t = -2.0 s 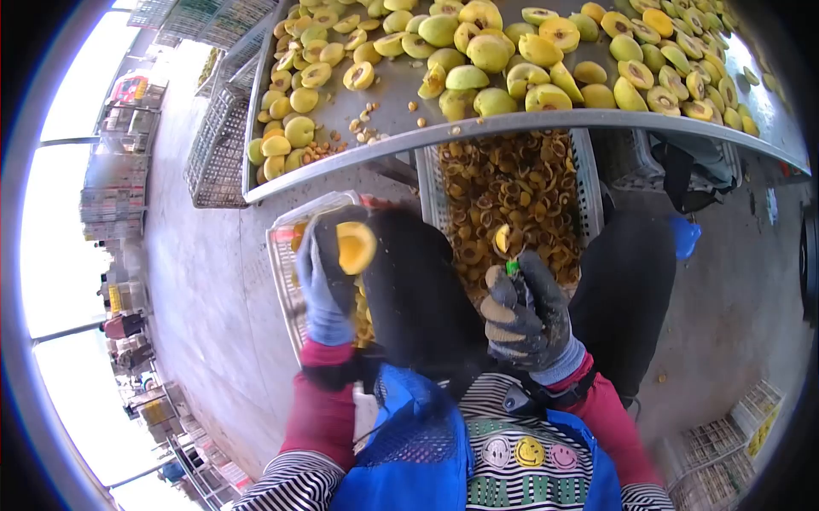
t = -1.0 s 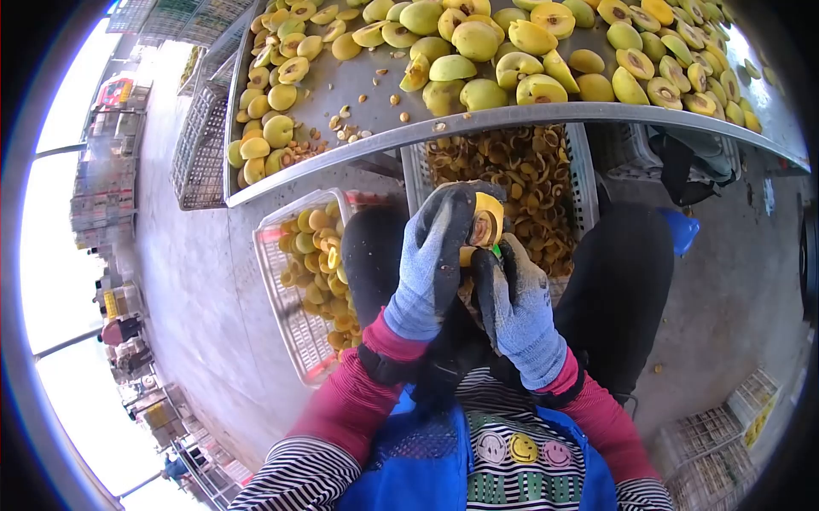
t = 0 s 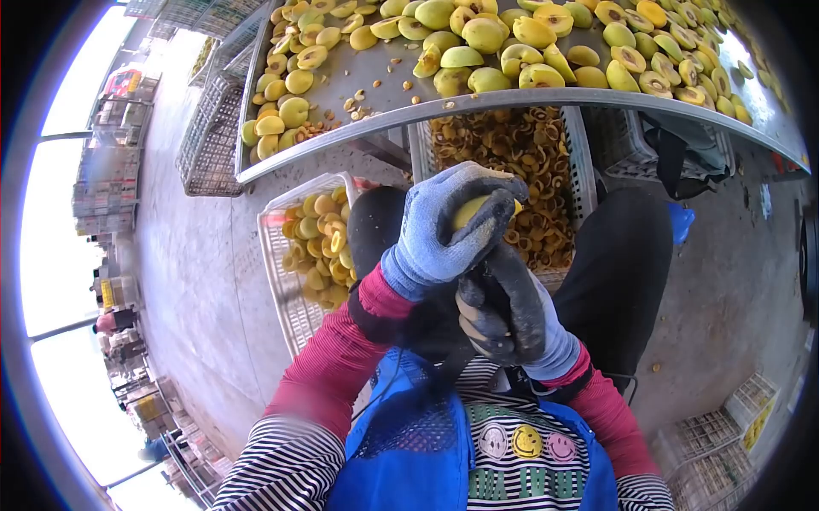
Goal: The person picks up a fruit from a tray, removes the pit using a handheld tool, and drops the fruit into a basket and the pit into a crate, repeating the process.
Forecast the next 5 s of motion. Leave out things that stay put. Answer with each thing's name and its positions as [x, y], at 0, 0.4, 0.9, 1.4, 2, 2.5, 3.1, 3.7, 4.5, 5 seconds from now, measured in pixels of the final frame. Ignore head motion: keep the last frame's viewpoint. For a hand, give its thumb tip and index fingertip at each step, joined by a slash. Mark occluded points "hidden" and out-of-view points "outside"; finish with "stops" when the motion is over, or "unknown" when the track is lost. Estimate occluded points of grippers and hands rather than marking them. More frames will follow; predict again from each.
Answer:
green-handled metal pitting tool: [511, 229] [517, 224] [518, 200] [525, 163] [494, 220] [492, 242] [476, 252] [504, 229] [541, 170] [500, 212]
yellow peach half: [480, 211] [390, 216] hidden hidden hidden hidden hidden hidden hidden hidden
yellow peach half: hidden hidden hidden [433, 81] [472, 188] [472, 207] [473, 220] [384, 227] hidden hidden
yellow-green peach half: [462, 57] [462, 57] [462, 57] [462, 57] [462, 57] [462, 57] [462, 57] [462, 57] [461, 57] [483, 171]
left hand: [502, 205]/[508, 188] [377, 204]/[377, 186] [312, 43]/[295, 49] [436, 109]/[435, 63] [465, 177]/[458, 155] [476, 198]/[471, 181] [452, 195]/[485, 199] [344, 210]/[363, 200] [471, 58]/[460, 43] [469, 168]/[470, 151]
right hand: [500, 246]/[469, 282] [532, 219]/[517, 246] [532, 201]/[503, 225] [522, 167]/[500, 189] [481, 227]/[495, 221] [481, 256]/[481, 235] [495, 238]/[478, 272] [520, 222]/[509, 255] [546, 177]/[522, 205] [489, 230]/[501, 205]

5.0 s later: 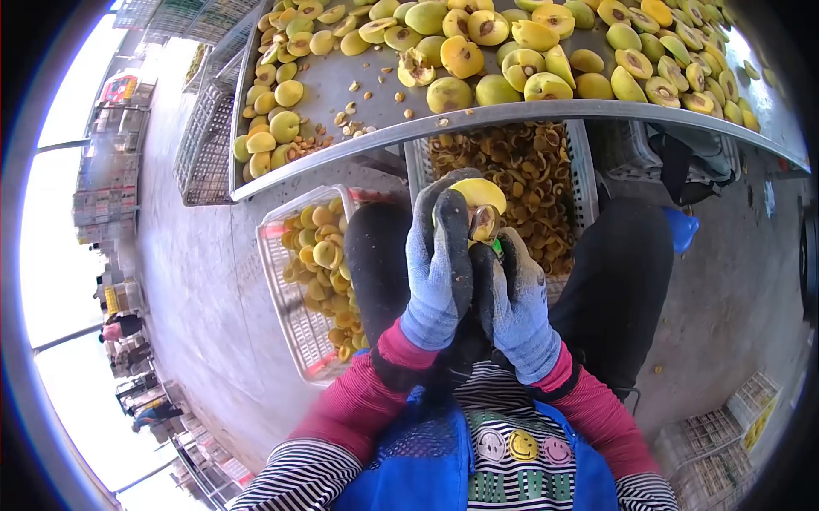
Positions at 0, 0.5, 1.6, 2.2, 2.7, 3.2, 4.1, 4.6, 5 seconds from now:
green-handled metal pitting tool: [495, 247] hidden hidden hidden hidden [546, 178] [482, 294] [495, 289] [501, 288]
yellow-green peach half: [476, 207] [466, 243] hidden hidden hidden hidden hidden hidden hidden
yellow peach half: hidden hidden hidden hidden hidden [452, 130] [462, 273] [483, 265] [493, 265]
left hand: [461, 207]/[463, 182] [469, 224]/[483, 214] [464, 312]/[471, 269] [491, 136]/[457, 112] [542, 90]/[529, 55] [454, 99]/[449, 84] [446, 269]/[434, 239] [461, 257]/[465, 235] [476, 249]/[473, 237]
right hand: [483, 267]/[496, 238] [501, 283]/[501, 252] [495, 217]/[426, 216] [596, 195]/[622, 146] [612, 191]/[571, 191] [532, 212]/[547, 161] [467, 321]/[473, 287] [492, 306]/[484, 286] [496, 305]/[492, 287]

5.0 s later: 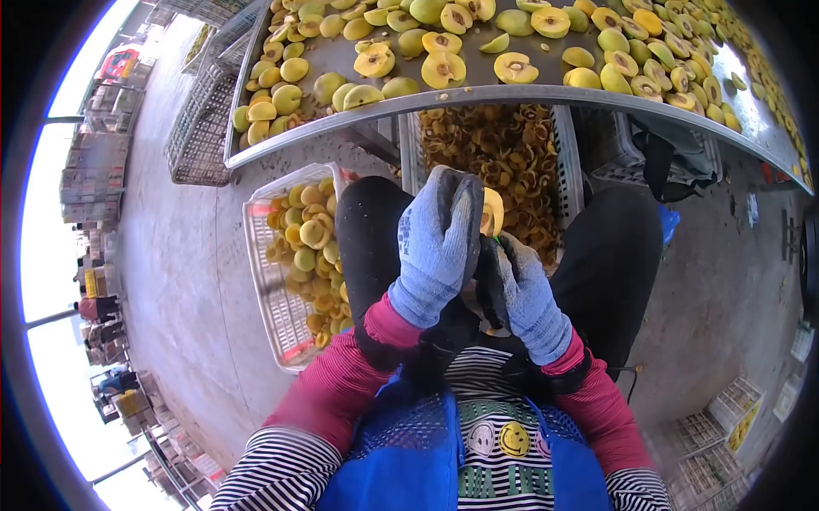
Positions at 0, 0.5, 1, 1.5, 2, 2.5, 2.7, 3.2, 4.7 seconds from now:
green-handled metal pitting tool: [495, 240] [494, 237] [493, 233] [506, 228] [488, 218] [484, 171] [465, 206] [471, 241] [496, 243]
yellow peach half: [489, 212] [493, 223] [488, 224] [448, 224] hidden hidden hidden hidden hidden
yellow-green peach half: [362, 97] [362, 97] [362, 97] [362, 97] [362, 94] [451, 148] [448, 185] [454, 210] [449, 218]
peach pit with yellow flesh: hidden hidden hidden [504, 205] [483, 194] [502, 158] hidden hidden hidden
left hand: [474, 195]/[470, 186] [481, 205]/[475, 198] [499, 218]/[509, 204] [408, 192]/[455, 204] [371, 95]/[347, 83] [451, 146]/[442, 128] [445, 180]/[432, 158] [423, 198]/[437, 181] [426, 185]/[460, 191]
right hand: [491, 255]/[486, 242] [491, 259]/[481, 257] [503, 237]/[480, 281] [536, 216]/[517, 252] [502, 208]/[491, 242] [501, 178]/[471, 212] [485, 205]/[466, 220] [459, 263]/[462, 235] [516, 225]/[504, 272]

